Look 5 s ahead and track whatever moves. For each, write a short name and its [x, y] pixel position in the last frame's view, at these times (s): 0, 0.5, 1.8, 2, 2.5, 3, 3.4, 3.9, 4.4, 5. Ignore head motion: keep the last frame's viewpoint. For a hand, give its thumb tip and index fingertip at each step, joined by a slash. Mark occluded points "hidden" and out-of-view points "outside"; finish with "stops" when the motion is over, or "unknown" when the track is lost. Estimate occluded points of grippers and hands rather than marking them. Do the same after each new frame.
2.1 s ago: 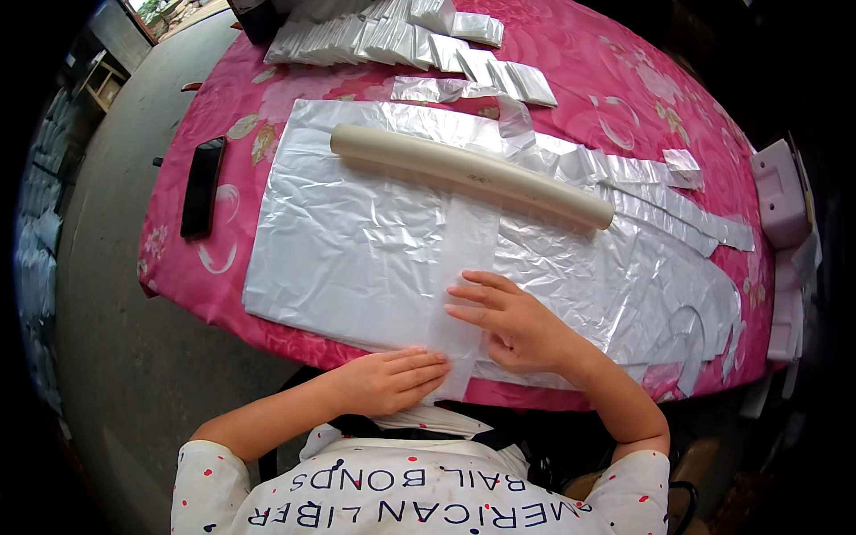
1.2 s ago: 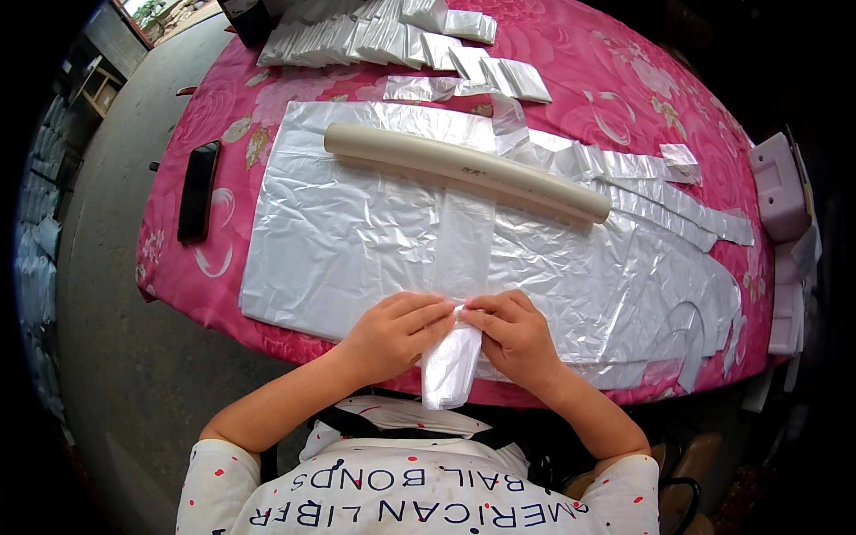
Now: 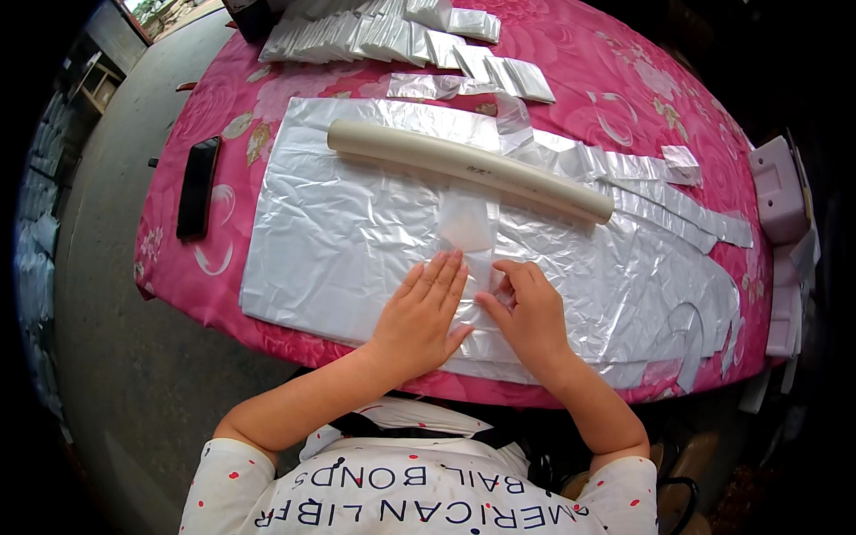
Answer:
folded white plastic bag: [467, 251] [467, 245] [464, 262] [469, 261] [473, 267] [475, 267] [465, 289] [473, 321] [464, 331] [466, 324]
left hand: [466, 330]/[462, 268] [443, 287]/[462, 256] [451, 279]/[430, 221] [452, 283]/[449, 225] [496, 312]/[470, 231] [486, 313]/[468, 230] [455, 318]/[440, 250] [445, 327]/[463, 315] stops
right hand: [483, 301]/[497, 268] [495, 286]/[472, 251] [476, 269]/[489, 293] [475, 267]/[492, 293] [477, 268]/[496, 290] [476, 287]/[491, 291] [487, 310]/[490, 303] [488, 313]/[480, 309] [482, 323]/[480, 318] [483, 324]/[475, 315]

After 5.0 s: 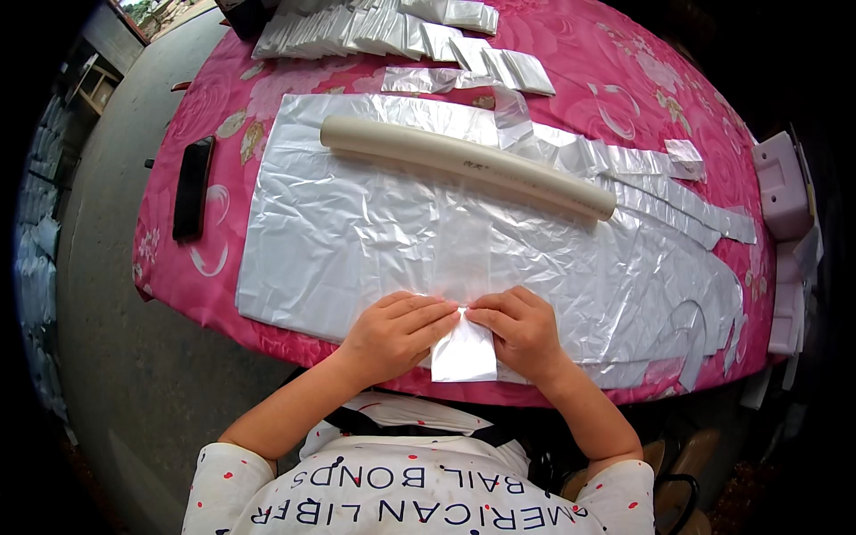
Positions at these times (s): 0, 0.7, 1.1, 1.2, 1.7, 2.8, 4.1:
folded white plastic bag: [464, 324] [464, 320] [462, 320] [462, 318] [467, 288] [466, 255] [471, 258]
left hand: [439, 332]/[458, 315] [433, 333]/[454, 317] [427, 331]/[453, 314] [428, 330]/[452, 312] [434, 304]/[444, 268] [457, 305]/[468, 259] [495, 302]/[460, 217]
right hand: [482, 323]/[473, 314] [487, 324]/[480, 323] [486, 323]/[479, 321] [485, 324]/[477, 318] [486, 305]/[485, 298] [478, 256]/[488, 283] [475, 287]/[483, 252]

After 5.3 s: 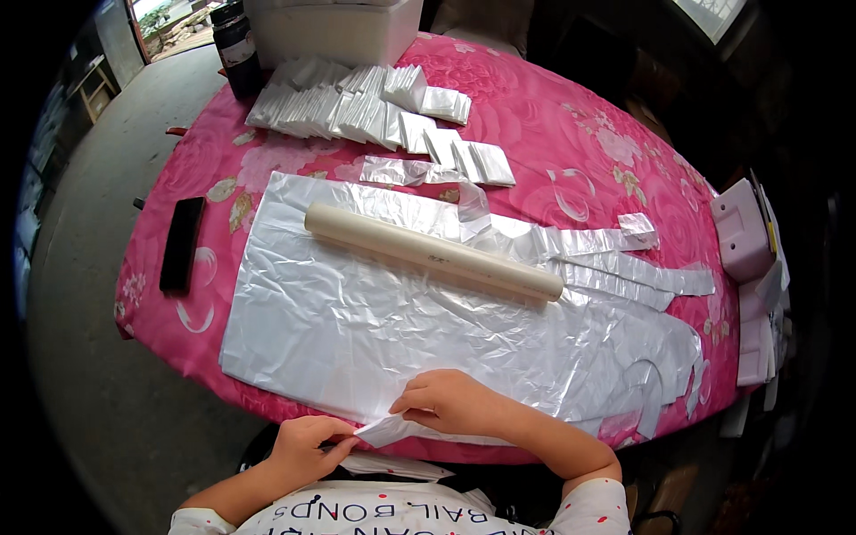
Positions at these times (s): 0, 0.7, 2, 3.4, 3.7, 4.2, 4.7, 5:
cream plastic pipe: [432, 254] [432, 254] [422, 313] [433, 318] [505, 349] stops
folded white plastic bag: [384, 429] [519, 173] [524, 177] stops
translucent plastic bag with handles: [435, 328] [435, 328] [450, 296] [483, 308] [483, 308] [528, 324] [539, 351] [498, 366]
left hand: [356, 442]/[353, 431] [360, 443]/[361, 433] [470, 407]/[475, 343] [489, 411]/[486, 353] [520, 432]/[511, 397] [517, 419]/[509, 391] [525, 407]/[522, 391] [443, 385]/[443, 382]
right hand: [407, 415]/[395, 409] [499, 205]/[518, 187] [504, 226]/[509, 223] [525, 357]/[532, 319] [592, 341]/[599, 312] [651, 342]/[652, 342] [524, 418]/[522, 406] [492, 431]/[494, 401]

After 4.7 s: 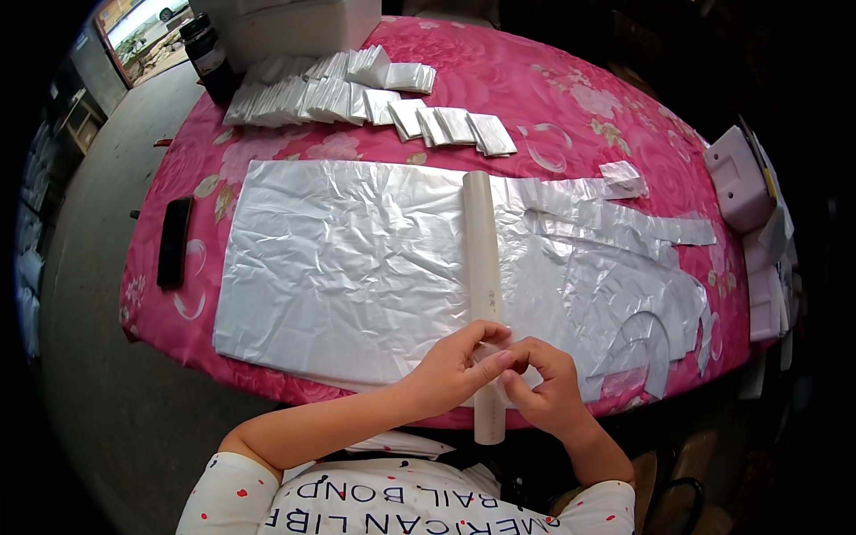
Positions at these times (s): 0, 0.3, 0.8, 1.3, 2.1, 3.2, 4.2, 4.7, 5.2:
translucent plastic bag with handles: [508, 297] [474, 321] [474, 329] [476, 326] [468, 327] [477, 318] [439, 313] [418, 305] [402, 274]
left hand: [508, 363]/[507, 347] [425, 347]/[426, 345] [439, 382]/[436, 366] [451, 391]/[442, 377] [434, 387]/[422, 389] [405, 349]/[398, 353] [345, 307]/[345, 310] [282, 296]/[287, 274] [434, 338]/[458, 298]
right hand: [508, 375]/[505, 362] [475, 391]/[474, 358] [454, 396]/[453, 368] [454, 396]/[458, 385] [445, 395]/[451, 377] [584, 305]/[588, 301] [490, 407]/[533, 380] [474, 416]/[491, 409] [472, 418]/[488, 413]

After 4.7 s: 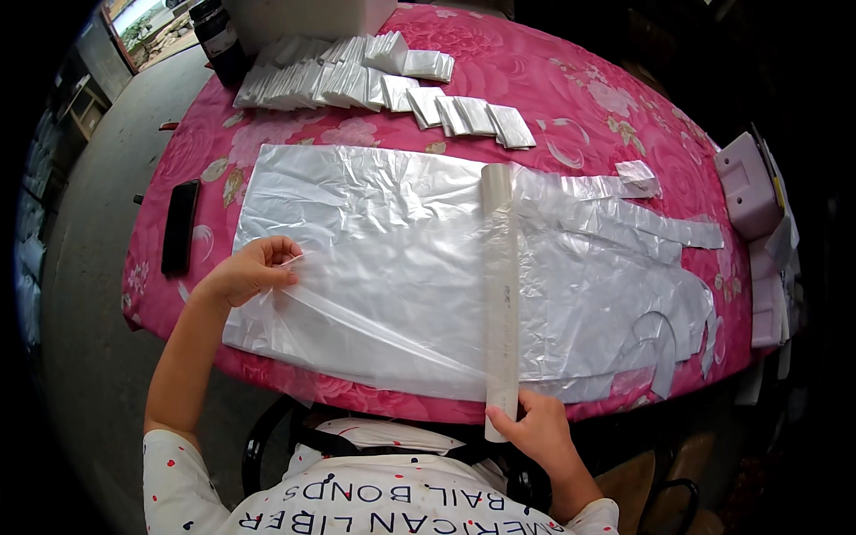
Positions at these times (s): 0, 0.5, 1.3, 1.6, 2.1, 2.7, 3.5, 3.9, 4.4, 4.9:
cream plastic pipe: [502, 301] [505, 303] [503, 313] [501, 313] [501, 313] [501, 313] [495, 314] [492, 315] [380, 298] [334, 283]
translucent plastic bag with handles: [435, 297] [425, 265] [434, 266] [432, 265] [438, 266] [402, 262] [410, 274] [401, 274] [359, 270] [310, 263]
left hand: [295, 283]/[301, 261] [455, 332]/[482, 292] [480, 332]/[481, 279] [479, 331]/[480, 278] [478, 332]/[481, 280] [474, 327]/[479, 276] [479, 262]/[474, 207] [468, 258]/[470, 212] [319, 326]/[313, 281] [276, 373]/[263, 331]
right hand: [488, 411]/[503, 404] [486, 413]/[500, 407] [504, 297]/[505, 298] [522, 191]/[507, 186] [692, 218]/[686, 204] [267, 343]/[262, 319] [501, 332]/[500, 286] [491, 332]/[490, 285] [308, 373]/[279, 331] [307, 340]/[288, 299]

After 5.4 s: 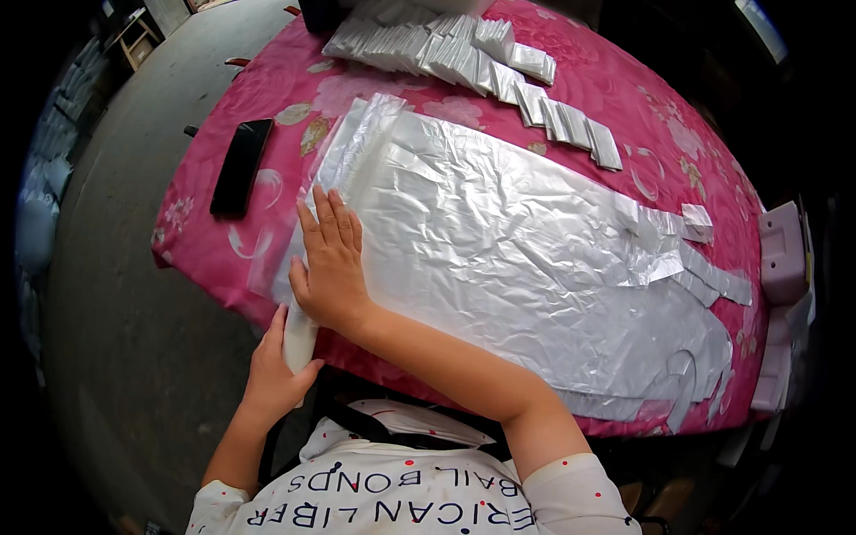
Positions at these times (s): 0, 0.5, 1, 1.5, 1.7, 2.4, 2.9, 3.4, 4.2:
cream plastic pipe: [332, 237] [421, 215] [403, 200] [425, 204] [451, 208] [510, 211] [536, 216] [508, 246] [467, 324]
translucent plastic bag with handles: [334, 221] [430, 208] [427, 197] [444, 200] [464, 211] [528, 227] [525, 221] [514, 244] [475, 323]
left hand: [320, 362]/[289, 309] [346, 424]/[392, 384] [393, 387]/[395, 360] [399, 394]/[408, 365] [388, 432]/[423, 385] [341, 338]/[450, 392] [428, 342]/[436, 320] [424, 353]/[419, 332] [401, 400]/[389, 387]
right hand: [298, 255]/[310, 198] [426, 275]/[357, 245] [413, 345]/[415, 325] [414, 356]/[419, 346] [421, 383]/[408, 355] [424, 432]/[394, 398] [426, 362]/[428, 349] [404, 392]/[412, 348] [548, 246]/[567, 241]

